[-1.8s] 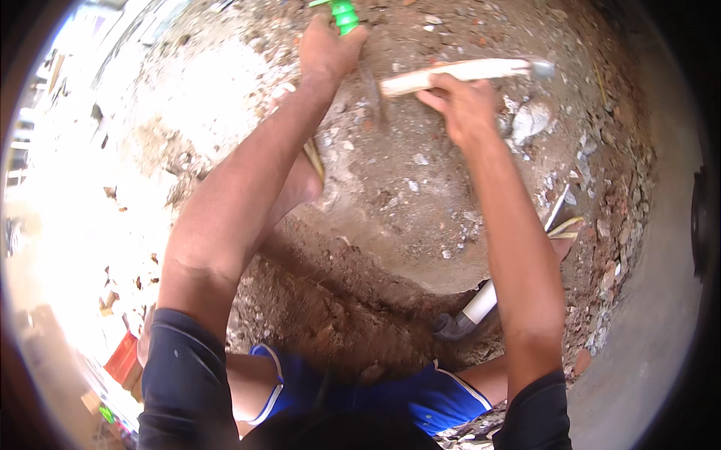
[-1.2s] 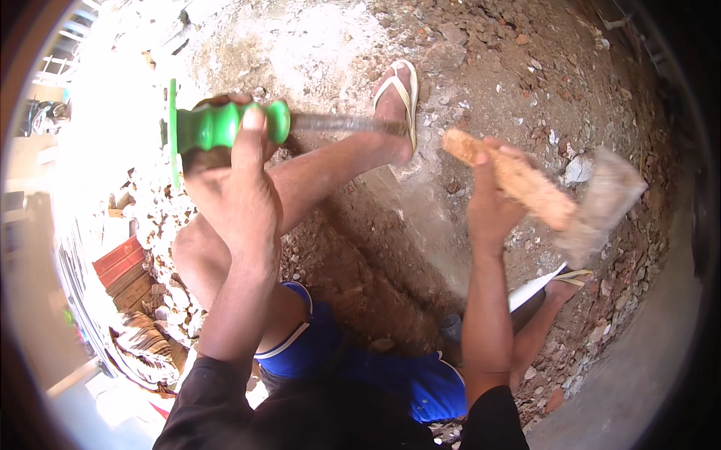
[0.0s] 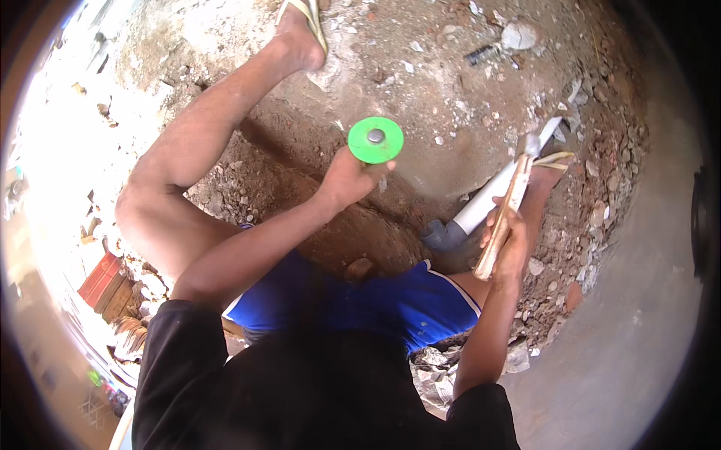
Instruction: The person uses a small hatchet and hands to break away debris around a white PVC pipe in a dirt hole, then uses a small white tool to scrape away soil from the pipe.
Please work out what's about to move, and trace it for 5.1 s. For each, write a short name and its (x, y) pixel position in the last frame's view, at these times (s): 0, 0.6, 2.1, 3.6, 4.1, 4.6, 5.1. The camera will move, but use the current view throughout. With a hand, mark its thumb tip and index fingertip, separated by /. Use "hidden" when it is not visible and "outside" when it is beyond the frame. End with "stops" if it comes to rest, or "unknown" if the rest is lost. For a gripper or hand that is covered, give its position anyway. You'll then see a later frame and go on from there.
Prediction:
chisel with green handle and guard: (373, 148) (453, 206) (450, 192) (456, 212) stops
small hatchet with wooden handle: (510, 200) (520, 258) (519, 213) (585, 233) (607, 232) (574, 223) (544, 219)
left hand: (394, 164)/(388, 146) (454, 217)/(455, 202) (457, 204)/(454, 191) (454, 226)/(456, 214) stops
right hand: (501, 210)/(496, 197) (498, 275)/(515, 260) (511, 231)/(518, 222) (562, 245)/(559, 243) (580, 242)/(577, 244) (551, 244)/(551, 244) (527, 241)/(526, 243)

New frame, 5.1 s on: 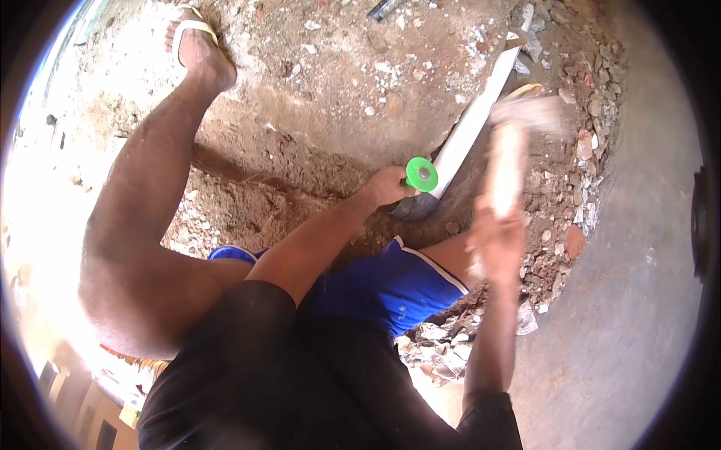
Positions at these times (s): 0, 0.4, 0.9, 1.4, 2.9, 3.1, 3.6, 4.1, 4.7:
chisel with green handle and guard: (417, 177) (415, 177) (412, 187) (396, 243) (397, 182) (396, 200) (395, 242) (405, 162) (413, 195)
small hatchet with wooden handle: (507, 171) (444, 190) (430, 153) (425, 218) (419, 154) (430, 179) (435, 223) (529, 96) (431, 153)
left hand: (417, 195)/(418, 182) (417, 201)/(419, 188) (410, 203)/(413, 192) (402, 255)/(410, 237) (406, 199)/(410, 183) (402, 217)/(406, 204) (402, 251)/(407, 233) (412, 180)/(413, 165) (414, 210)/(416, 202)
right hand: (488, 202)/(492, 203) (438, 220)/(446, 223) (419, 178)/(431, 175) (403, 245)/(417, 238) (410, 177)/(422, 169) (415, 196)/(429, 184) (412, 241)/(425, 237) (491, 113)/(501, 115) (415, 172)/(423, 171)

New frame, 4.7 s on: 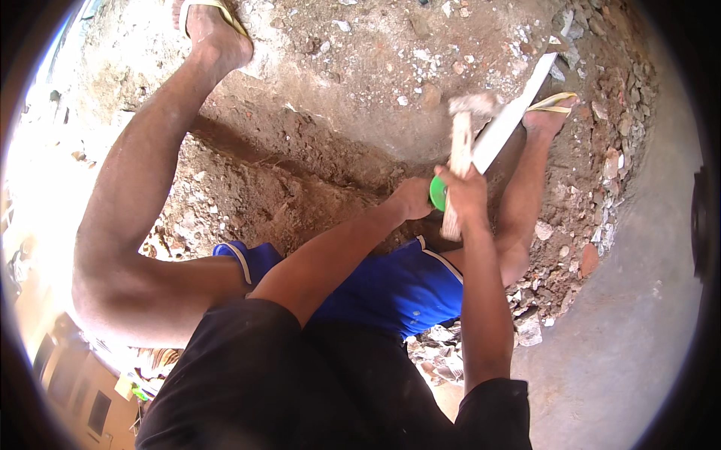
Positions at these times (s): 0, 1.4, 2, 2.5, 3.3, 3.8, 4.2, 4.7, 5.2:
chisel with green handle and guard: (436, 193) (416, 250) (416, 250) (416, 250) (405, 167) (395, 161) (395, 178) (396, 178) (397, 157)
small hatchet with wooden handle: (460, 152) (456, 266) (453, 270) (460, 257) (470, 212) (462, 213) (463, 213) stops
left hand: (433, 207)/(436, 199) (404, 202)/(415, 189) (381, 196)/(387, 185) (428, 150)/(449, 133) (419, 177)/(418, 165) (414, 171)/(412, 164) (405, 185)/(405, 169) (398, 190)/(406, 173) (411, 175)/(413, 166)
right hand: (441, 170)/(449, 169) (428, 279)/(437, 273) (424, 288)/(434, 279) (434, 267)/(444, 260) (460, 214)/(458, 213) (451, 217)/(451, 215) (451, 221)/(452, 218) stops

